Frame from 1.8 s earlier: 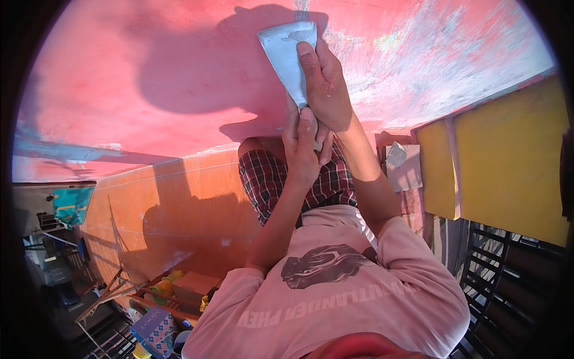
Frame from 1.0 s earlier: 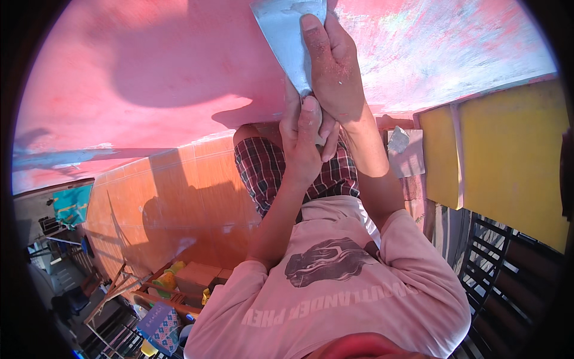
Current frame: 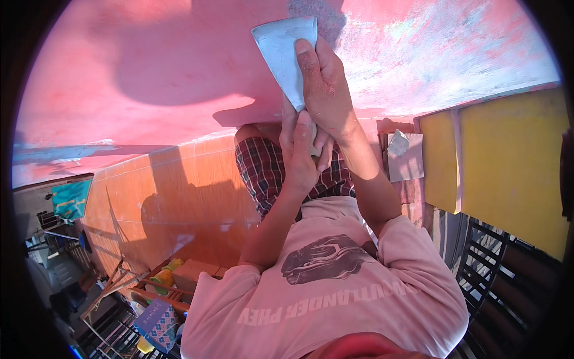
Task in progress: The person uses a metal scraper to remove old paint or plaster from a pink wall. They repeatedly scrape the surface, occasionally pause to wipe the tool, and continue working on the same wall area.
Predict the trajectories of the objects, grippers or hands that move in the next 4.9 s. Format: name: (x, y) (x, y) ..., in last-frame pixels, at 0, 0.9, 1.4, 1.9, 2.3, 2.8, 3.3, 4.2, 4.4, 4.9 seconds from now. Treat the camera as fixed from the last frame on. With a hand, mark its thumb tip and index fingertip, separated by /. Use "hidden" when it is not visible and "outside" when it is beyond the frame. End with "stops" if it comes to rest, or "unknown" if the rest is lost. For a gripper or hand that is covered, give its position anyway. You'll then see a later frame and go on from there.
metal scraper with wooden handle: (291, 71) (296, 35) (297, 25) outside outside outside outside hidden hidden hidden
left hand: (300, 108)/(299, 75) (299, 97)/(306, 65) (305, 73)/(310, 36) (295, 26)/outside (295, 51)/(308, 8) (320, 43)/(349, 53) (319, 1)/outside outside outside unknown
right hand: (304, 28)/(292, 38) (312, 11)/(292, 24) outside outside outside outside unknown

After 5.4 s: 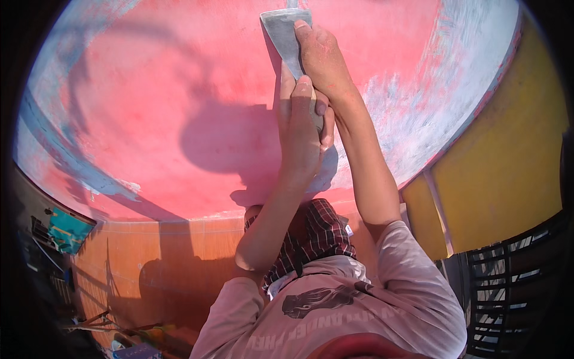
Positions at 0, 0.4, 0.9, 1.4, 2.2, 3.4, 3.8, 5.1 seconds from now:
metal scraper with wooden handle: (291, 53) (285, 32) (287, 22) (283, 21) (287, 6) (347, 105) (319, 202) (370, 265)
left hand: (305, 71)/(310, 55) (299, 63)/(299, 40) (296, 57)/(307, 40) (296, 34)/(296, 13) (298, 39)/(307, 18) (337, 136)/(348, 134) (312, 220)/(316, 219) (343, 275)/(358, 262)
right hand: (303, 14)/(292, 35) (300, 9)/(287, 32) (301, 1)/(287, 23) outside/(283, 4) outside/(284, 13) (392, 65)/(370, 82) (367, 248)/(364, 250) (326, 208)/(328, 202)

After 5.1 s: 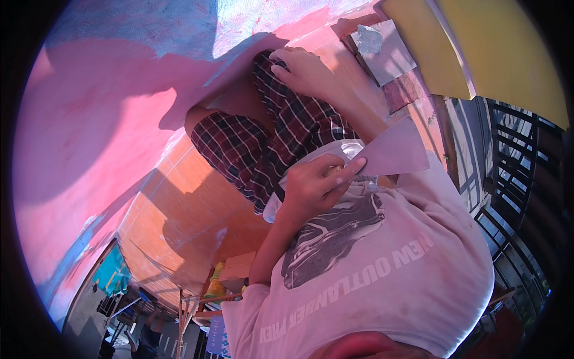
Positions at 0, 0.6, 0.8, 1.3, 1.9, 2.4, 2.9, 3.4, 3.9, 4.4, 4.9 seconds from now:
metal scraper with wooden handle: (384, 157) (350, 124) (326, 115) (294, 108) (345, 128) (314, 115) (328, 118) (308, 120) (270, 118) (230, 134) (239, 138)
left hand: (345, 179)/(362, 160) (321, 155)/(328, 135) (305, 151)/(307, 130) (289, 153)/(283, 129) (321, 167)/(327, 143) (301, 154)/(301, 132) (312, 159)/(312, 137) (296, 158)/(292, 137) (271, 159)/(263, 138) (238, 165)/(250, 160) (238, 168)/(251, 167)
right hand: (273, 68)/(273, 57) (252, 82)/(246, 75) (254, 84)/(248, 76) (257, 97)/(255, 81) (259, 104)/(249, 95) (263, 108)/(254, 97) (260, 107)/(250, 95) (258, 118)/(250, 102) (265, 122)/(248, 113) (270, 125)/(238, 129) (275, 89)/(248, 86)

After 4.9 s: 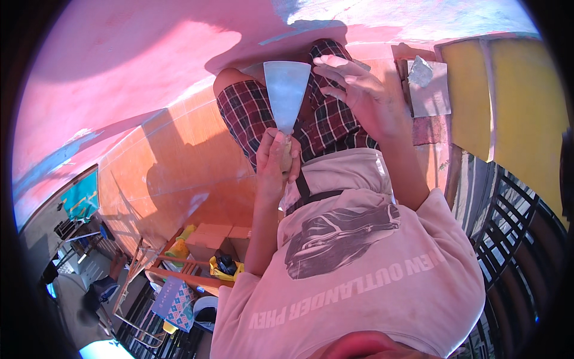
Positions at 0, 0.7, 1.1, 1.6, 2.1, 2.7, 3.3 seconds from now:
metal scraper with wooden handle: (286, 106) (300, 102) (289, 87) outside outside hidden hidden
left hand: (274, 134)/(285, 139) (288, 132)/(299, 130) (281, 120)/(296, 109) (280, 28)/outside outside unknown
right hand: (352, 75)/(325, 60) (343, 56)/(329, 51) (324, 66)/(319, 54) outside unknown

